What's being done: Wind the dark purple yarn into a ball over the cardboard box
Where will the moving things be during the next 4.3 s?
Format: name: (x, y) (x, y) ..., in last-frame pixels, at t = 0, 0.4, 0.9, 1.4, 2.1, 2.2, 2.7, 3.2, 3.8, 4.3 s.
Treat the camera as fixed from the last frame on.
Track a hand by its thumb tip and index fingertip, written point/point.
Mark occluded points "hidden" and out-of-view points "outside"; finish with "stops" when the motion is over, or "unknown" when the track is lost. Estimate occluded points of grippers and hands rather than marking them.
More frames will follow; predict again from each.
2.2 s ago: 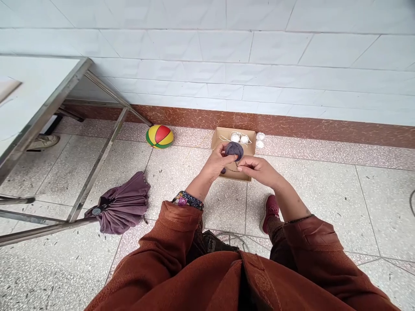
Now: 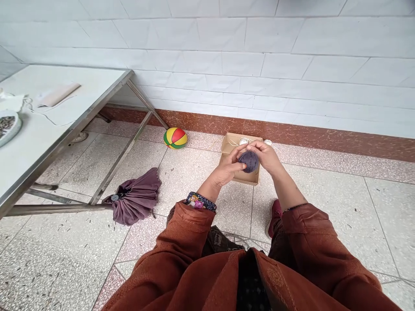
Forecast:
large dark purple yarn ball: (248, 161) (233, 151) (247, 160) (237, 154) (234, 152) (234, 152) (244, 161) (242, 154) (247, 161) (246, 158)
left hand: (247, 166)/(250, 147) (239, 154)/(236, 145) (247, 167)/(252, 147) (242, 160)/(240, 145) (234, 154)/(235, 145) (233, 155)/(234, 145) (249, 166)/(249, 146) (244, 155)/(244, 145) (253, 164)/(253, 150) (245, 157)/(250, 146)
right hand: (246, 146)/(249, 152) (240, 162)/(241, 166) (248, 149)/(250, 155) (243, 159)/(244, 163) (242, 157)/(243, 161) (242, 158)/(243, 162) (248, 152)/(250, 157) (247, 157)/(249, 160) (250, 150)/(251, 154) (249, 154)/(249, 157)

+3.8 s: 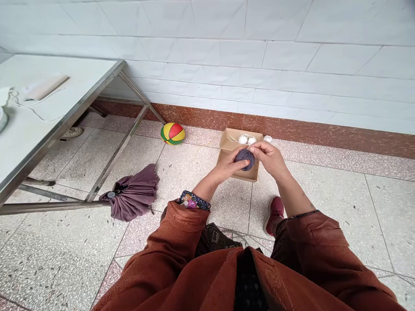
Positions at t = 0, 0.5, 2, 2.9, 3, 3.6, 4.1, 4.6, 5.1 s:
large dark purple yarn ball: (244, 160) (244, 156) (237, 153) (234, 150) (237, 152) (243, 155) (238, 155) (245, 160) (232, 152)
left hand: (250, 162)/(252, 148) (242, 156)/(248, 144) (243, 156)/(238, 148) (238, 152)/(236, 146) (241, 156)/(238, 148) (243, 158)/(244, 149) (243, 162)/(240, 150) (243, 163)/(247, 150) (239, 156)/(233, 145)
right hand: (249, 148)/(249, 151) (247, 151)/(247, 155) (242, 164)/(244, 168) (240, 165)/(240, 168) (242, 162)/(242, 166) (247, 153)/(247, 157) (244, 156)/(245, 160) (247, 149)/(246, 153) (240, 161)/(240, 164)

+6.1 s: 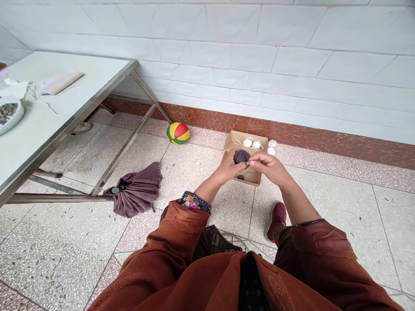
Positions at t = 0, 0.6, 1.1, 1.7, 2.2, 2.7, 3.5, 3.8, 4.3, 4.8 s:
large dark purple yarn ball: (242, 159) (251, 167) (243, 157) (249, 166) (241, 157) (250, 168) (247, 168) (243, 156) (246, 166) (239, 155)
left hand: (249, 164)/(245, 154) (253, 170)/(255, 150) (247, 160)/(244, 151) (252, 171)/(252, 158) (244, 158)/(242, 151) (252, 174)/(252, 155) (251, 173)/(250, 158) (244, 159)/(244, 150) (250, 173)/(248, 155) (243, 157)/(240, 149)
right hand: (248, 163)/(247, 165) (253, 152)/(253, 155) (251, 162)/(252, 166) (252, 155)/(253, 159) (246, 165)/(247, 169) (252, 154)/(254, 159) (252, 155)/(252, 159) (249, 161)/(250, 165) (252, 156)/(253, 160) (245, 165)/(248, 170)

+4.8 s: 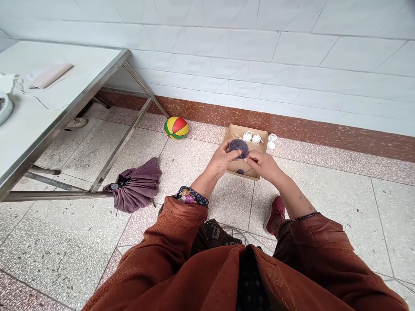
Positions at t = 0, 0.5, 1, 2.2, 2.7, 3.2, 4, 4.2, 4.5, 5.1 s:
large dark purple yarn ball: (238, 149) (248, 161) (238, 148) (242, 154) (250, 160) (247, 152) (252, 164) (250, 158) (241, 150) (247, 159)
left hand: (242, 151)/(239, 143) (251, 170)/(250, 155) (242, 152)/(236, 141) (249, 158)/(244, 148) (249, 161)/(255, 146) (246, 156)/(248, 146) (249, 168)/(251, 157) (245, 162)/(249, 148) (241, 153)/(241, 145) (247, 160)/(246, 155)
right hand: (244, 159)/(247, 164) (253, 148)/(253, 152) (242, 163)/(243, 167) (248, 152)/(249, 155) (254, 145)/(254, 150) (251, 151)/(250, 153) (253, 147)/(255, 151) (252, 151)/(252, 154) (249, 156)/(251, 159) (250, 150)/(251, 154)

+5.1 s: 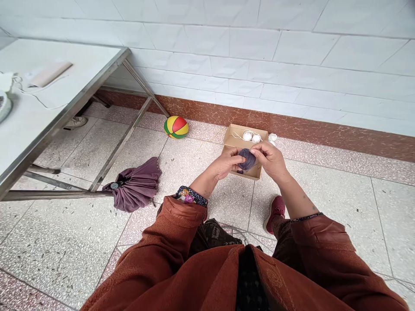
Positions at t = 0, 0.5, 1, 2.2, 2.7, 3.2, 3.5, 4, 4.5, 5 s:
large dark purple yarn ball: (246, 159) (240, 148) (246, 158) (244, 148) (246, 160) (245, 153) (239, 152) (253, 164) stops
left hand: (247, 160)/(246, 155) (238, 147)/(240, 143) (247, 162)/(245, 153) (241, 152)/(245, 142) (248, 165)/(247, 151) (247, 160)/(246, 146) (242, 159)/(239, 145) (251, 171)/(254, 151) unknown
right hand: (250, 150)/(251, 154) (247, 156)/(248, 160) (251, 150)/(250, 154) (250, 151)/(250, 155) (250, 151)/(251, 155) (246, 159)/(245, 160) (242, 166)/(243, 170) (252, 151)/(252, 154) (242, 165)/(243, 169) (252, 148)/(253, 153)

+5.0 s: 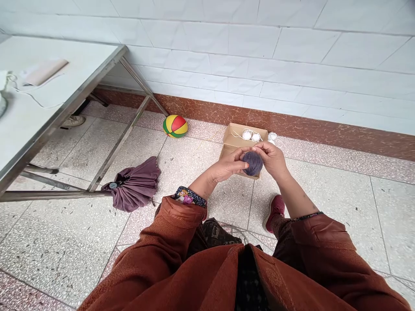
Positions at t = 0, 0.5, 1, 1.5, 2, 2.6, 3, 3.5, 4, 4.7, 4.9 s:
large dark purple yarn ball: (252, 162) (237, 148) (250, 167) (241, 152) (238, 149) (251, 160) (238, 146) (251, 164) (235, 146) (244, 152) (238, 147)
left hand: (250, 166)/(255, 150) (244, 152)/(241, 143) (248, 166)/(258, 149) (236, 152)/(246, 145) (244, 151)/(239, 140) (249, 162)/(254, 148) (241, 152)/(239, 141) (248, 165)/(254, 149) (237, 147)/(234, 141) (242, 156)/(247, 147) (239, 150)/(239, 141)
right hand: (252, 147)/(252, 152) (243, 162)/(244, 165) (250, 148)/(252, 152) (247, 153)/(244, 153) (243, 164)/(244, 168) (252, 148)/(253, 153) (243, 160)/(242, 163) (252, 145)/(254, 150) (239, 160)/(240, 164) (249, 151)/(250, 155) (243, 158)/(245, 163)

